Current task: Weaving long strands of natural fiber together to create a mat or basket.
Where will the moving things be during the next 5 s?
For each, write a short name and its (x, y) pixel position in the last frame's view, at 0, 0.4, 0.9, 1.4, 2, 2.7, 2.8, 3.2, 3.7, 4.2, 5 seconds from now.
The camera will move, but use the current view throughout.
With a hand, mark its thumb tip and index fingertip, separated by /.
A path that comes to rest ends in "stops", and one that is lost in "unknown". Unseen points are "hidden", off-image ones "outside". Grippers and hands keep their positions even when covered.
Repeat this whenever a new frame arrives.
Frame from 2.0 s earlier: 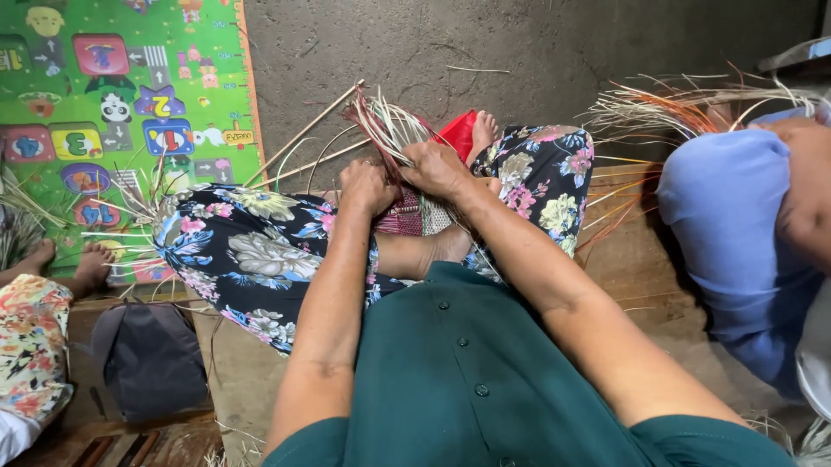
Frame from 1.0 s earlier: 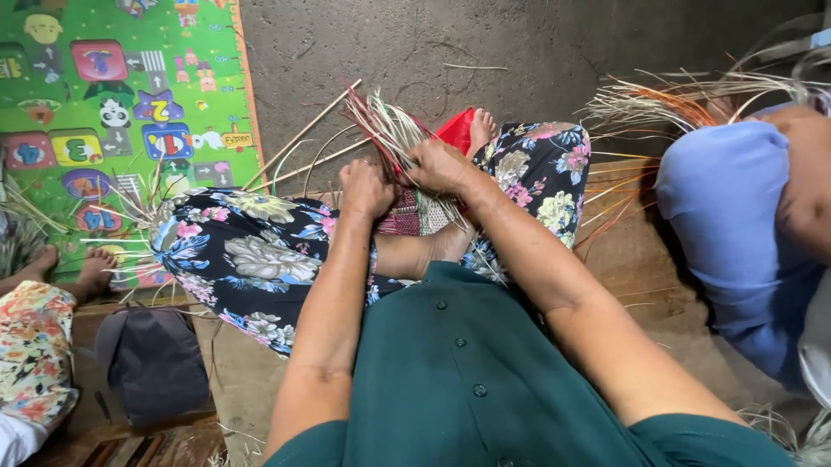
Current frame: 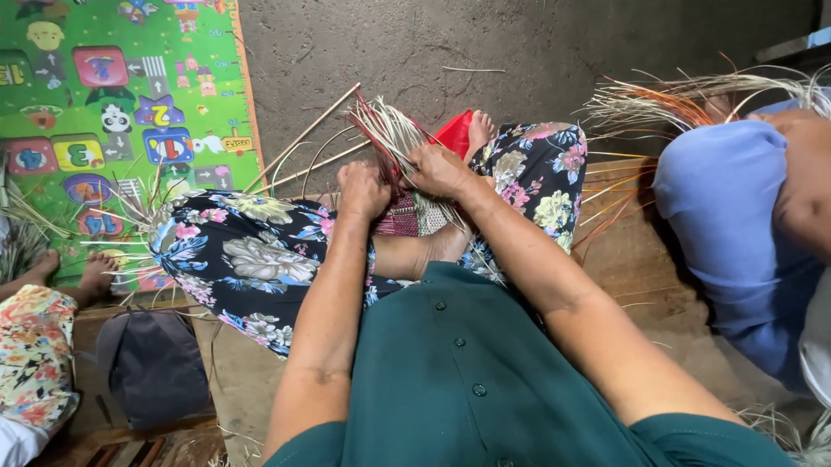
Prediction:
maroon and cream fiber weaving with loose strands: (403, 184) (402, 185) (403, 187) (410, 187) (408, 187) (408, 188) (411, 189) (410, 189) (412, 190) (412, 192) (419, 190)
left hand: (391, 189)/(382, 183) (392, 193)/(381, 188) (392, 185)/(387, 188) (400, 191)/(388, 190) (396, 190)/(388, 191) (395, 189)/(390, 190) (397, 193)/(393, 193) (396, 186)/(394, 189) stops
right hand: (410, 181)/(410, 174) (415, 192)/(415, 186) (413, 182)/(413, 174) (408, 168)/(419, 169) (414, 185)/(422, 178) (418, 190)/(426, 183) (411, 178)/(424, 175) (418, 186)/(425, 180) (413, 174)/(426, 169) (425, 186)/(431, 181) (428, 174)/(427, 176)

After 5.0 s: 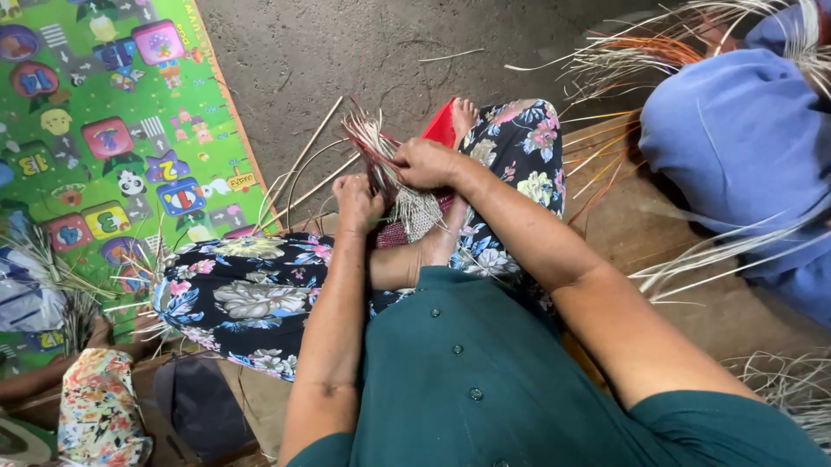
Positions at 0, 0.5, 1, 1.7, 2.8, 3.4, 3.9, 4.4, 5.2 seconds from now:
maroon and cream fiber weaving with loose strands: (397, 196) (396, 201) (398, 189) (388, 194) (383, 197) (383, 197) (390, 194) (380, 199) (387, 197)
left hand: (384, 192)/(379, 197) (380, 191)/(375, 195) (383, 196)/(381, 201) (375, 198)/(373, 200) (368, 196)/(363, 201) (363, 192)/(363, 197) (379, 195)/(374, 195) (362, 193)/(364, 197) (372, 190)/(362, 194)

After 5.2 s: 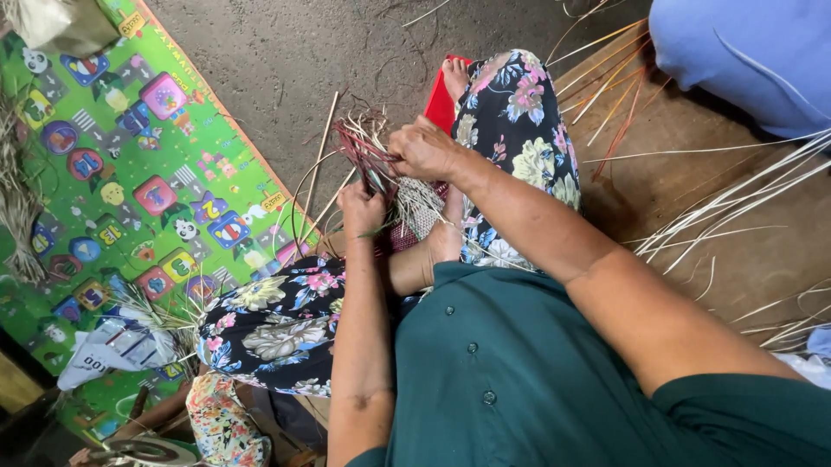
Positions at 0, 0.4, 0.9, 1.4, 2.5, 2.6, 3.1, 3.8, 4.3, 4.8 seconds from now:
right hand: (389, 173)/(402, 164) (394, 179)/(399, 172) (391, 165)/(394, 166) (403, 174)/(403, 172) (409, 194)/(405, 187) (411, 196)/(408, 189) (383, 169)/(389, 169) (396, 175)/(392, 170) (395, 172)/(387, 166) (390, 163)/(393, 161)

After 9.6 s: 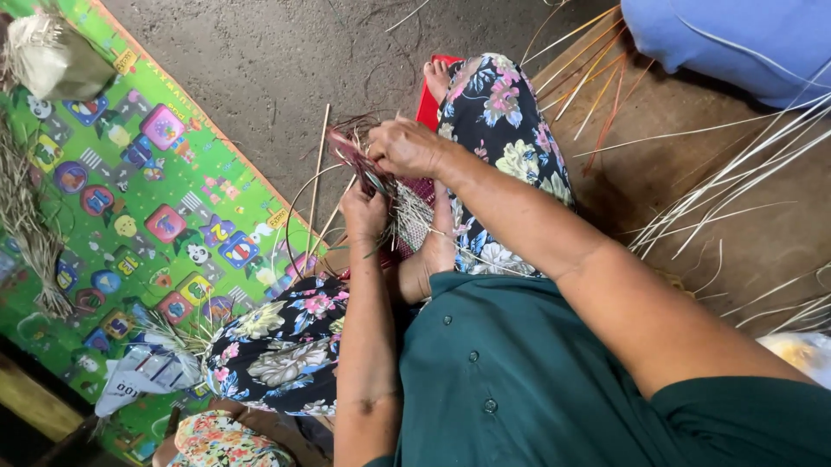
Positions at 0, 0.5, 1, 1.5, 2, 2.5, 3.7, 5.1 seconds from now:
left hand: (386, 188)/(385, 190) (375, 182)/(383, 185) (379, 186)/(381, 186) (383, 180)/(387, 184) (375, 183)/(375, 191) (388, 180)/(389, 178) (377, 173)/(379, 167) (369, 158)/(364, 159)
right hand: (380, 165)/(380, 167) (394, 174)/(384, 172) (388, 160)/(384, 162) (394, 170)/(388, 171) (387, 163)/(383, 158) (386, 163)/(380, 161) (358, 175)/(355, 152) (392, 191)/(395, 183)

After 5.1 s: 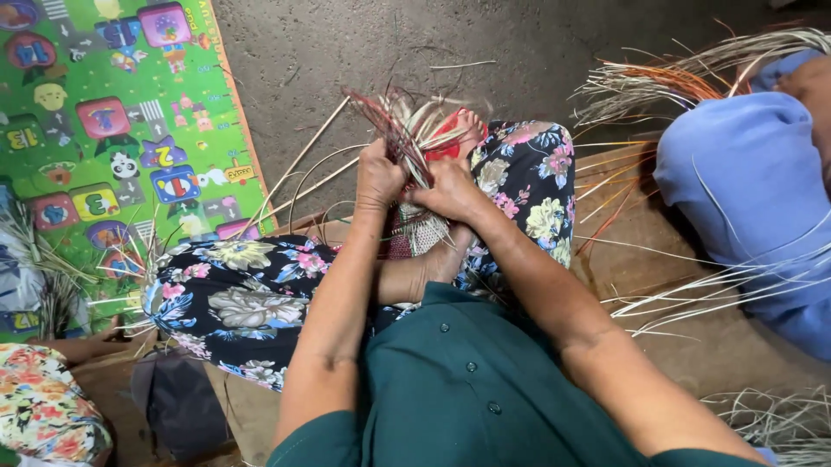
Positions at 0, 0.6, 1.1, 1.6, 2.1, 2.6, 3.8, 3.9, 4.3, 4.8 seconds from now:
maroon and cream fiber weaving with loose strands: (413, 201) (409, 216) (405, 215) (414, 209) (432, 200) (430, 212) (418, 213) stops
left hand: (408, 153)/(402, 151) (392, 138)/(385, 120) (364, 105)/(372, 53) (336, 63)/outside (243, 2)/outside (116, 57)/(125, 59) (380, 213)/(367, 216) stops
right hand: (419, 192)/(423, 186) (424, 231)/(434, 218) (443, 265)/(428, 262) (501, 259)/(473, 230) (659, 244)/(592, 270) (627, 365)/(626, 375) (428, 180)/(418, 148) (430, 177)/(423, 145) (423, 180)/(418, 144) (422, 115)/(399, 142)

